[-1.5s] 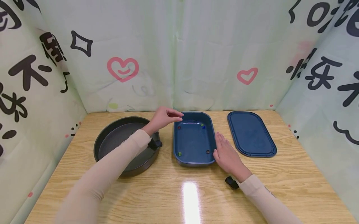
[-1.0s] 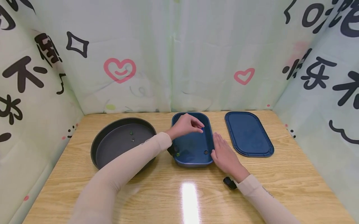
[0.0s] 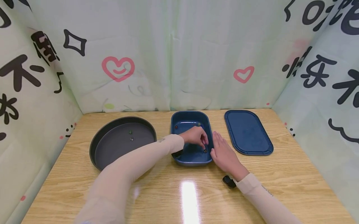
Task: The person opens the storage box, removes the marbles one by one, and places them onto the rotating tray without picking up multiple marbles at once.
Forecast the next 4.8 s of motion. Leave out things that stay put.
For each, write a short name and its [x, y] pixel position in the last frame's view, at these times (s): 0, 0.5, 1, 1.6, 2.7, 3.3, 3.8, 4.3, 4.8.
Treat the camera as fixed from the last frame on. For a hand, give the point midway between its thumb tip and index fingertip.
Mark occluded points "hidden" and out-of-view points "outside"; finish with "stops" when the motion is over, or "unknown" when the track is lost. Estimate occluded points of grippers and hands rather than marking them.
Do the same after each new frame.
dark amber glass marble: [205, 151] [205, 151] [203, 149] [202, 144] [176, 128] [143, 123] [132, 127] [123, 131] [119, 134]
left hand: [211, 146] [211, 150] [208, 149] [208, 142] [181, 128] [150, 123] [139, 126] [129, 130] [126, 134]

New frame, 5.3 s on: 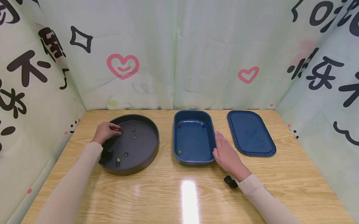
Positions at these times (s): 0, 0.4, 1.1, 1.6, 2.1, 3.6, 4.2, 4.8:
blue glass marble: [204, 126] [204, 126] [204, 126] [204, 126] [204, 126] [205, 121] [199, 113] [154, 118]
left hand: [127, 129] [131, 112] [196, 110] [210, 118] [209, 124] [211, 120] [203, 113] [162, 119]

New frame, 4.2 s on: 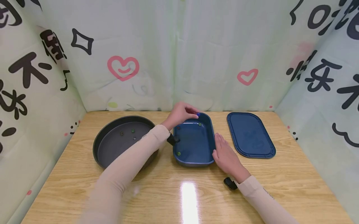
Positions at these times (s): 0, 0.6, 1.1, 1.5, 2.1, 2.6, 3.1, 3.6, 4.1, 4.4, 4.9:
blue glass marble: [199, 114] [154, 119] [145, 137] [143, 142] stops
left hand: [203, 114] [162, 120] [151, 137] [150, 142] [148, 141] [153, 122] [182, 110] [204, 114] [207, 120] [206, 122] [207, 125]

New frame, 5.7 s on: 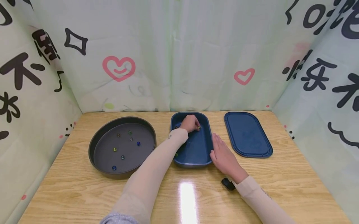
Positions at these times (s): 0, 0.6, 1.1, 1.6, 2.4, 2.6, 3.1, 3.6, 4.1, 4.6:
yellow swirl glass marble: [199, 128] [204, 119] [196, 117] [173, 117] [131, 122] [127, 125] [113, 132] [112, 139] stops
left hand: [204, 128] [209, 120] [201, 117] [180, 118] [139, 122] [134, 125] [121, 132] [120, 139] [120, 137] [117, 131]

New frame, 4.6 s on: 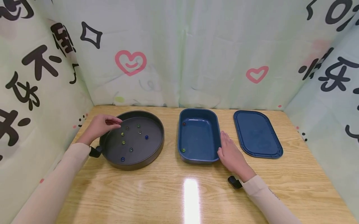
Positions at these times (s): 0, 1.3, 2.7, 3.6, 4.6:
left hand: [127, 124] [113, 128] [111, 130] [107, 133] [107, 135]

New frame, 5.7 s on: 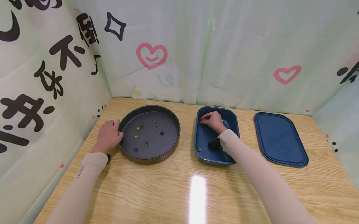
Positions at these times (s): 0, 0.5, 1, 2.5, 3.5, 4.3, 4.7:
red glass marble: [201, 121] [205, 112] [189, 100] [148, 122] [148, 131] stops
right hand: [205, 120] [208, 112] [193, 101] [153, 122] [154, 132] [152, 121] [162, 112]

